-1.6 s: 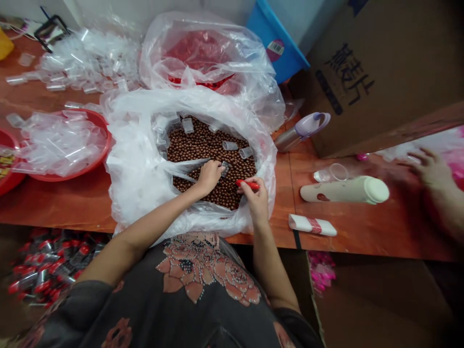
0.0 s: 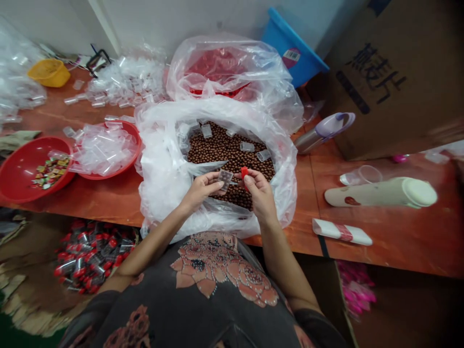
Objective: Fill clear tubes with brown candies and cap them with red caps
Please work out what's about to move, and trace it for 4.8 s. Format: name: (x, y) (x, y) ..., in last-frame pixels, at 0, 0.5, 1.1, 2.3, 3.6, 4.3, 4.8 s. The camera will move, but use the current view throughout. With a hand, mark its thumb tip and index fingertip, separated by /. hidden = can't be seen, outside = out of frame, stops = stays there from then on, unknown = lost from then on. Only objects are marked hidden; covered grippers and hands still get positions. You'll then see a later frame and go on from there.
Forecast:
clear plastic tube: (225, 180) (224, 186) (222, 191) (215, 192) (218, 198) (222, 201) (165, 200)
red cap: (245, 173) (243, 177) (233, 183) (219, 183) (223, 188) (222, 189) (167, 191)
left hand: (224, 182)/(228, 174) (225, 192)/(228, 179) (226, 195)/(231, 186) (212, 173)/(223, 181) (212, 173)/(231, 185) (217, 175)/(227, 194) (162, 191)/(169, 185)
right hand: (245, 175)/(244, 171) (243, 181)/(241, 174) (236, 186)/(231, 178) (243, 176)/(241, 173) (240, 182)/(234, 174) (214, 204)/(222, 180) (199, 210)/(198, 179)

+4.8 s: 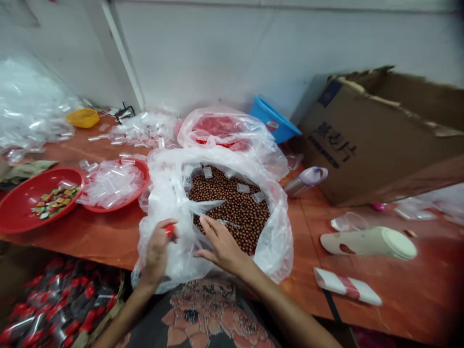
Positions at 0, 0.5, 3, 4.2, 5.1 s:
clear plastic tube: (167, 238) hidden hidden hidden (128, 232)
red cap: (170, 229) hidden hidden hidden (136, 226)
clear plastic tube: (207, 172) (207, 172) (207, 172) (217, 178) (213, 192)
left hand: (167, 228)/(173, 223) (135, 224)/(132, 217) (232, 200)/(245, 183) (219, 183)/(216, 179) (216, 194)/(216, 192)
right hand: (199, 252)/(201, 219) (220, 184)/(213, 178) (253, 208)/(250, 189) (216, 230)/(209, 226) (234, 235)/(230, 227)

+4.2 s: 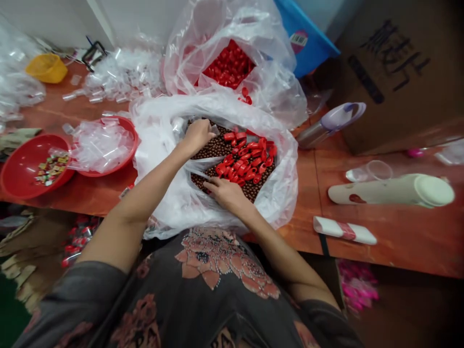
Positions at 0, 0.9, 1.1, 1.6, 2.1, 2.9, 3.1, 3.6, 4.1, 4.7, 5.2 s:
clear plastic tube: (213, 130) (210, 149) (216, 146) (218, 142) (212, 166) (215, 185) (216, 187) (220, 190) (220, 192) (217, 194) (215, 194)
red cap: hidden hidden hidden hidden (234, 184) (244, 178) (238, 174) (234, 179) (228, 182) (222, 187) (218, 186)
left hand: (214, 136)/(211, 132) (214, 150)/(213, 148) (220, 145)/(219, 145) (221, 143)/(219, 140) (213, 168)/(213, 162) (215, 188)/(219, 181) (216, 190)/(220, 183) (217, 194)/(221, 188) (217, 197)/(222, 189) (215, 198)/(220, 188) (212, 197)/(216, 187)
right hand: (212, 187)/(206, 183) (231, 190)/(228, 183) (229, 191)/(226, 182) (229, 188)/(226, 180) (232, 183)/(240, 166) (240, 179)/(245, 174) (240, 177)/(241, 171) (235, 181)/(237, 167) (232, 188)/(233, 175) (227, 196)/(224, 186) (226, 196)/(218, 189)

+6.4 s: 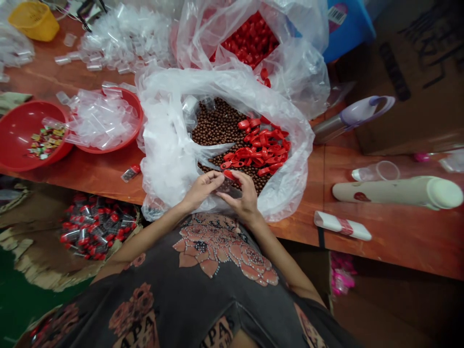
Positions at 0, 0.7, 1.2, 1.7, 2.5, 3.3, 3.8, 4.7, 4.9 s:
clear plastic tube: (225, 185) (222, 189) (227, 192) (95, 183) (112, 178) stops
red cap: (229, 175) (227, 180) (227, 185) (95, 177) (117, 170) stops
clear plastic tube: hidden hidden hidden hidden hidden (211, 132) (228, 132) (225, 147) (226, 154)
red cap: hidden hidden hidden hidden hidden hidden (273, 134) (244, 159) (241, 160)
left hand: (225, 176)/(229, 178) (218, 166)/(234, 171) (229, 174)/(235, 174) (102, 175)/(102, 172) (206, 120)/(215, 120) (212, 136)/(212, 132) (232, 135)/(232, 133) (238, 155)/(232, 148) (242, 164)/(231, 156)
right hand: (218, 193)/(230, 172) (239, 181)/(237, 173) (218, 196)/(221, 176) (240, 222)/(229, 220) (244, 177)/(237, 171) (244, 129)/(239, 119) (279, 134)/(280, 126) (247, 157)/(247, 148) (242, 162)/(241, 152)

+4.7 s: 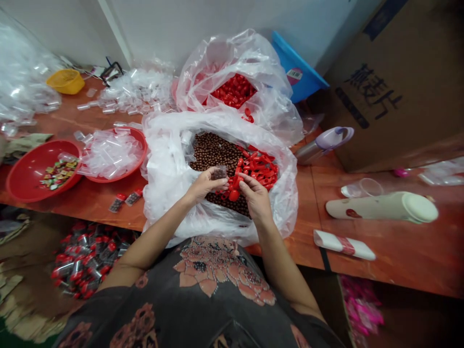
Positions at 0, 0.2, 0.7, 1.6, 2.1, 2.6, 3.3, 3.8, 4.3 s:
clear plastic tube: (219, 174) (220, 179) (221, 184) (218, 183) (216, 180) (220, 165) (224, 190) (224, 196) (227, 208)
red cap: (236, 184) (234, 184) (235, 185) (238, 186) (255, 193) (238, 195) (233, 186) (233, 193) (229, 198)
left hand: (230, 181)/(225, 174) (235, 188)/(225, 181) (235, 190)/(226, 184) (229, 186)/(226, 178) (227, 185)/(222, 181) (225, 166)/(226, 161) (232, 195)/(235, 188) (231, 200)/(235, 191) (228, 189)/(236, 191)
right hand: (239, 182)/(239, 173) (235, 186)/(233, 177) (240, 184)/(239, 177) (241, 196)/(246, 178) (247, 192)/(254, 185) (241, 199)/(237, 190) (238, 193)/(231, 179) (237, 202)/(232, 187) (219, 213)/(224, 192)

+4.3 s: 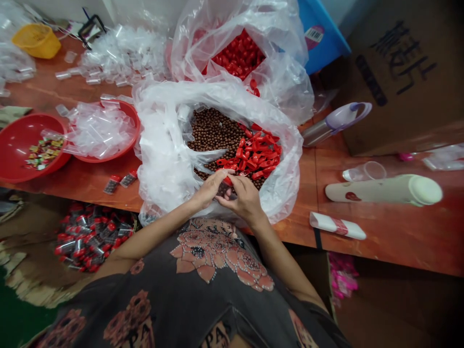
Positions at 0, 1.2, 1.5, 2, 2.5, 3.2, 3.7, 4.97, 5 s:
clear plastic tube: (226, 189) (222, 189) (221, 188) (218, 191) (126, 186) hidden hidden hidden hidden
red cap: (228, 180) (225, 180) (228, 179) (219, 182) (127, 179) hidden hidden hidden hidden
red cap: hidden hidden hidden hidden hidden hidden (248, 159) (250, 190) (246, 188)
left hand: (228, 170)/(236, 172) (222, 169)/(228, 187) (216, 164)/(231, 176) (220, 172)/(226, 175) (132, 176)/(131, 169) (200, 130)/(202, 134) (197, 141)/(202, 134) (228, 143)/(228, 136) (228, 143)/(228, 136)
right hand: (218, 195)/(223, 173) (222, 195)/(221, 178) (241, 183)/(239, 183) (212, 198)/(219, 173) (209, 177)/(205, 167) (233, 152)/(235, 148) (247, 165)/(249, 155) (243, 187)/(241, 187) (243, 189)/(240, 189)

